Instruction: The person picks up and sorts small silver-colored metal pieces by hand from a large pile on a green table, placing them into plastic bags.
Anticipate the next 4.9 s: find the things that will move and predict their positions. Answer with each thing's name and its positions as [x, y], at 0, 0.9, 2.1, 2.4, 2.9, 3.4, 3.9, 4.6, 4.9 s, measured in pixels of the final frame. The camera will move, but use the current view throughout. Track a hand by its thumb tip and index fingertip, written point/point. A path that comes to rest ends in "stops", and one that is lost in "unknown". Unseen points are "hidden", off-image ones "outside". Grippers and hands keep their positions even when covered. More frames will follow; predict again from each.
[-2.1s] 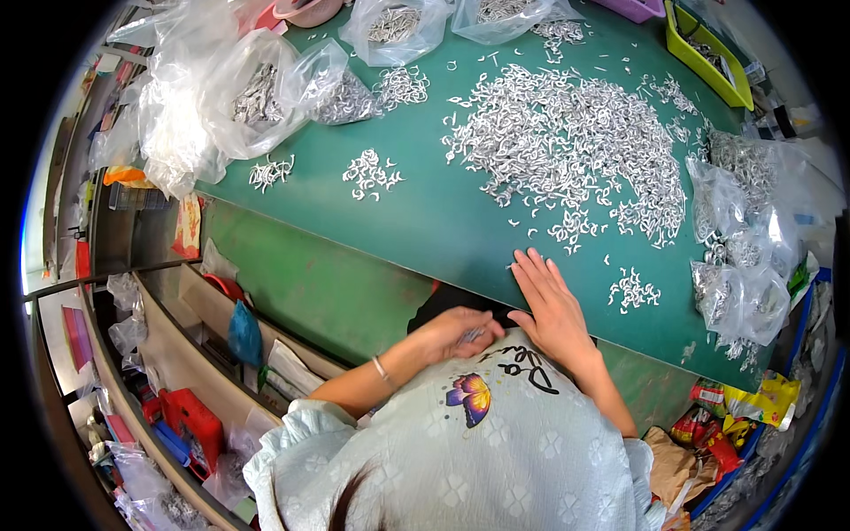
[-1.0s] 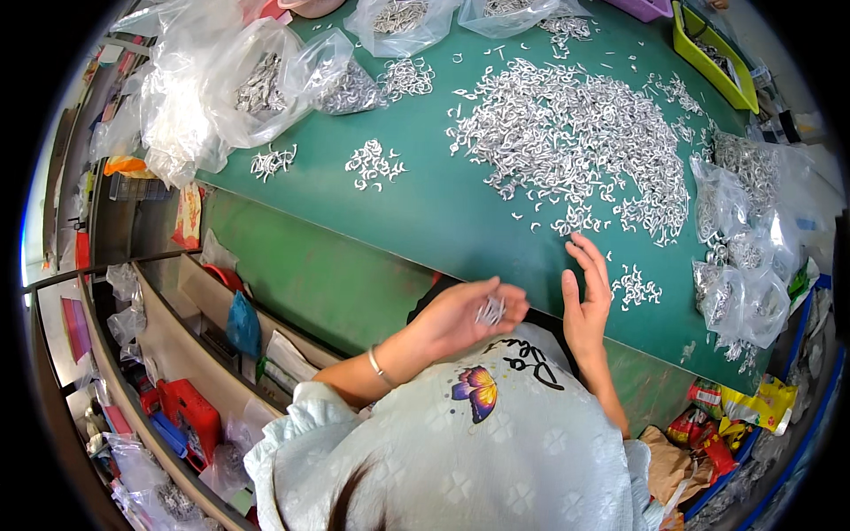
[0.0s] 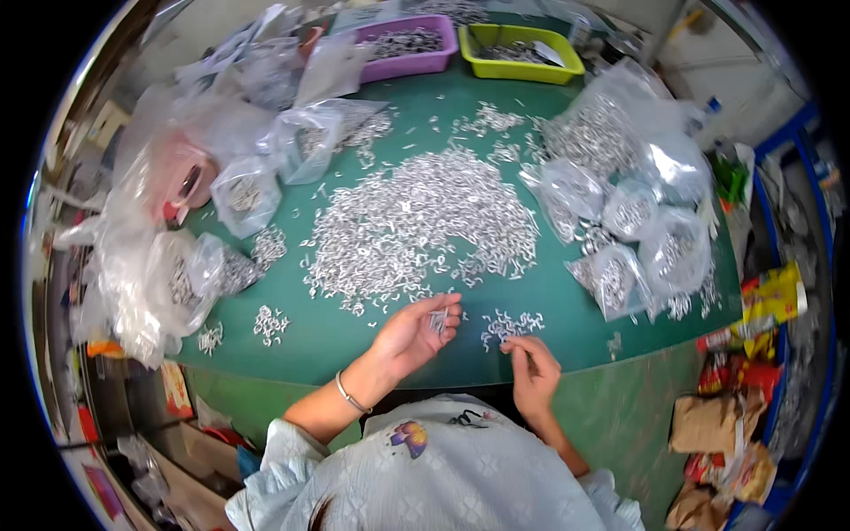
handful of small silver metal pieces: [437, 321] [301, 236] hidden hidden hidden hidden hidden hidden hidden
left hand: [434, 301]/[457, 298] [287, 227]/[300, 215] [413, 355]/[410, 320] [397, 351]/[399, 320] [419, 363]/[421, 338] [407, 368]/[415, 347] [426, 377]/[438, 353] [435, 408]/[450, 411] [439, 385]/[460, 383]
right hand: [518, 348]/[510, 338] [569, 336]/[567, 326] [442, 360]/[430, 324] [448, 383]/[443, 339] [455, 344]/[449, 312] [465, 369]/[458, 332] [465, 390]/[458, 353] [456, 403]/[446, 358] [447, 434]/[426, 403]

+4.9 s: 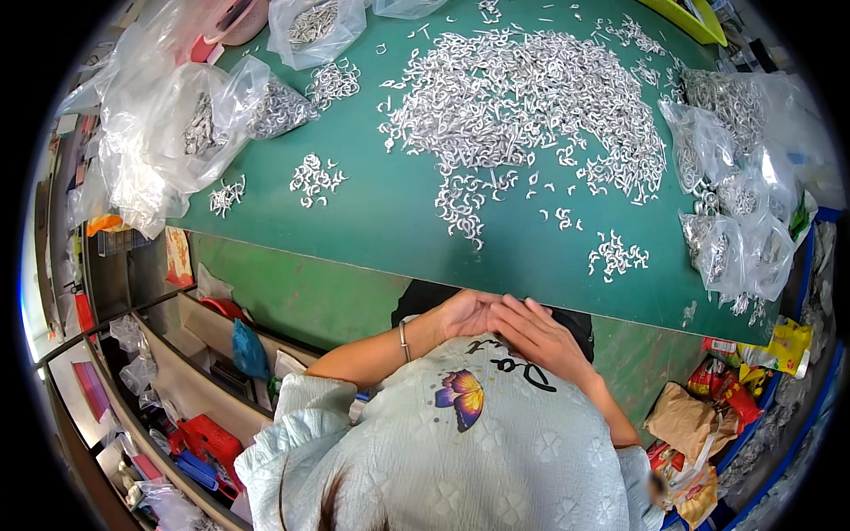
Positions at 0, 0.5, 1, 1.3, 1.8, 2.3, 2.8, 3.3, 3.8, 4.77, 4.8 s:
few silver metal loop pieces: hidden [486, 308] [493, 311] [483, 312] [487, 308] [478, 307] [480, 307] [483, 307] [462, 324] [490, 215] [494, 215]
left hand: [504, 293]/[526, 296] [505, 298]/[520, 287] [503, 297]/[515, 293] [497, 300]/[508, 293] [505, 294]/[518, 290] [483, 283]/[504, 284] [467, 300]/[482, 296] [490, 282]/[512, 283] [479, 302]/[496, 303] [495, 195]/[515, 201] [497, 193]/[517, 201]
right hand: [506, 354]/[496, 314] [502, 253]/[521, 210] [504, 318]/[498, 275] [493, 281]/[487, 234] [510, 276]/[509, 226] [474, 298]/[473, 249] [513, 319]/[506, 300] [514, 296]/[510, 256] [534, 318]/[529, 301] [548, 273]/[552, 263] [547, 273]/[552, 263]

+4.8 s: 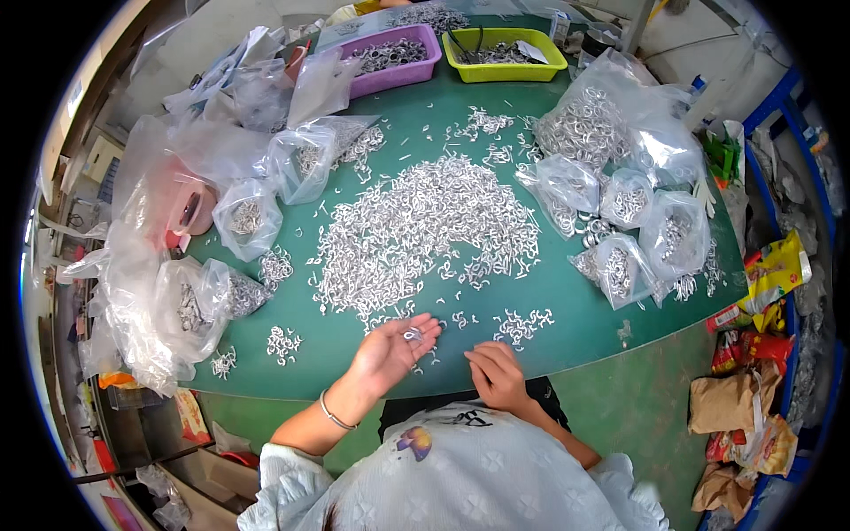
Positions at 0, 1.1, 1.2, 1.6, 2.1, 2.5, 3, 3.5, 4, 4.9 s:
left hand: [408, 318]/[429, 317] [435, 327]/[438, 309] [429, 356]/[430, 337] [447, 360]/[450, 339] [455, 356]/[461, 335] [480, 355]/[473, 332] [450, 343]/[447, 329] [447, 346]/[443, 335] [440, 350]/[437, 340] [454, 350]/[451, 338]
right hand: [472, 363]/[470, 354] [507, 359]/[502, 350] [504, 352]/[507, 328] [481, 366]/[488, 325] [482, 355]/[474, 319] [506, 348]/[498, 328] [479, 379]/[470, 351] [471, 347]/[453, 330] [476, 356]/[467, 329] [469, 341]/[466, 334]

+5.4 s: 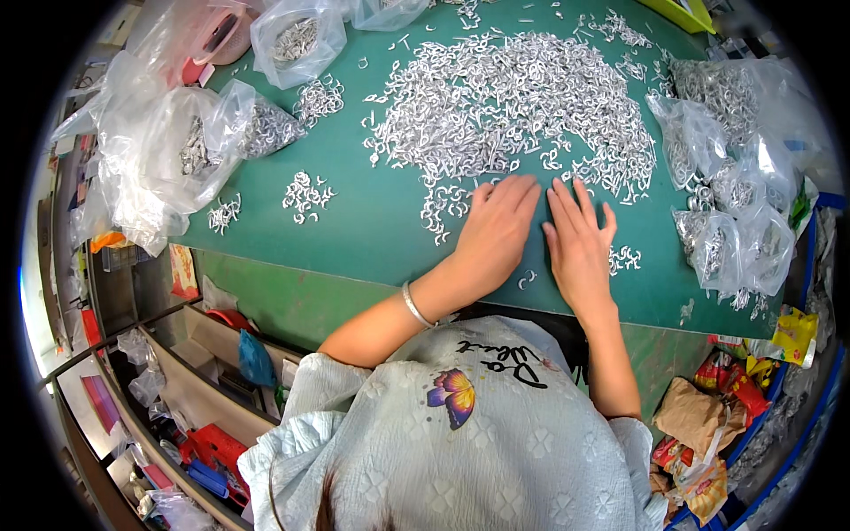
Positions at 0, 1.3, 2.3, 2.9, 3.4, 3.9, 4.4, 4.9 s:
small cluster of curved silver metal pieces: [527, 279] [499, 252] [505, 253] [519, 281] stops
left hand: [523, 223]/[541, 198] [487, 274]/[487, 241] [483, 268]/[486, 247] [494, 264]/[504, 242] [532, 257]/[536, 237] [526, 271]/[525, 266] [492, 287]/[488, 285] [501, 265]/[502, 258]
right hand: [548, 225]/[551, 194] [521, 261]/[520, 236] [512, 286]/[509, 257] [542, 245]/[544, 232] [544, 245]/[546, 239] [544, 267]/[545, 259] [570, 284]/[574, 282] [530, 262]/[534, 254]

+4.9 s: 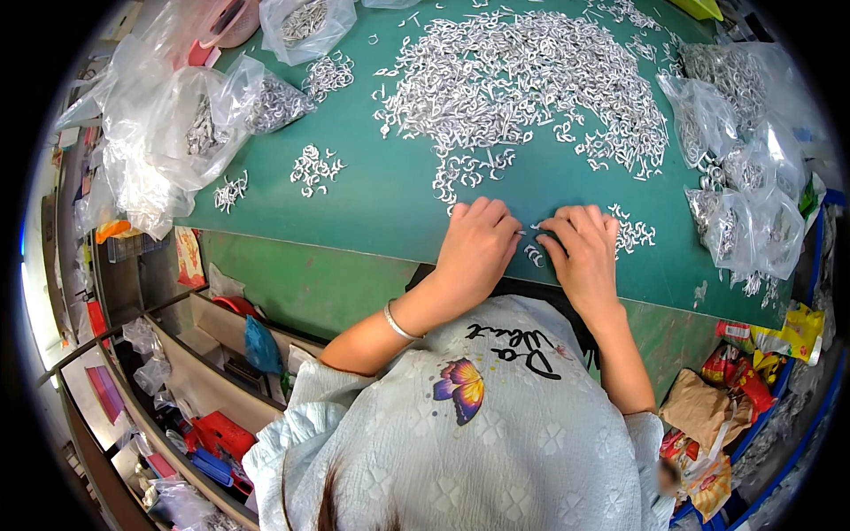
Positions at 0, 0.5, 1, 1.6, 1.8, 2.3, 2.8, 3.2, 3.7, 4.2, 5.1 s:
left hand: [515, 239]/[516, 231] [521, 245]/[525, 236] [515, 250]/[515, 243] [532, 255]/[531, 248] [524, 268]/[524, 261] [496, 286]/[495, 281] [506, 249]/[505, 224] [526, 256]/[531, 244] [507, 272]/[531, 281] [443, 273]/[459, 286] [309, 187]/[305, 171]
right hand: [545, 236]/[549, 228] [581, 232]/[586, 220] [547, 259]/[551, 248] [589, 233]/[599, 232] [572, 249]/[573, 237] [524, 247]/[523, 226] [532, 230]/[534, 221] [587, 227]/[590, 224] [528, 279]/[521, 240] [515, 303]/[516, 287] [509, 234]/[507, 200]

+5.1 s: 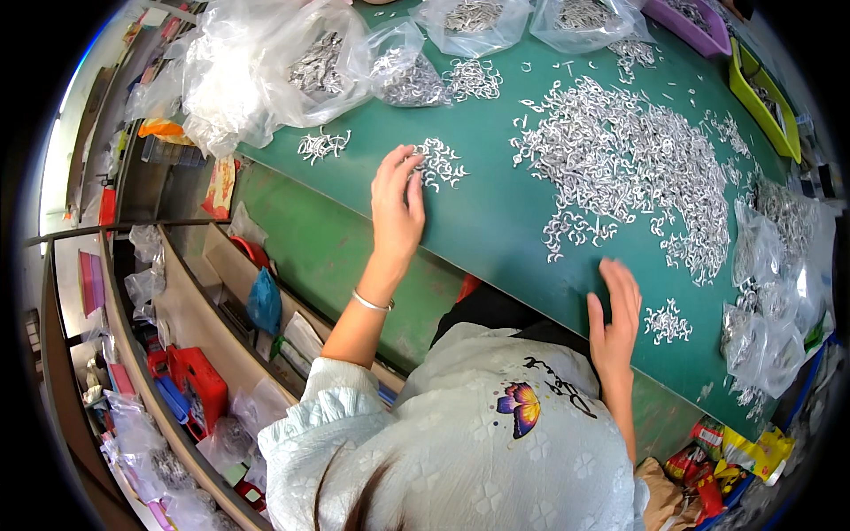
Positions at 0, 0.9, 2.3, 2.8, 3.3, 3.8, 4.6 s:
left hand: [419, 177]/[424, 160] [554, 270]/[566, 248] [549, 267]/[557, 254] [530, 263]/[540, 246] [564, 258]/[581, 237] [558, 269]/[575, 253] [556, 279]/[570, 260]
right hand: [586, 294]/[597, 266] [577, 329]/[591, 281] [552, 306]/[562, 255] [586, 333]/[603, 284] [582, 284]/[599, 237] [583, 328]/[600, 277] [587, 317]/[602, 271]

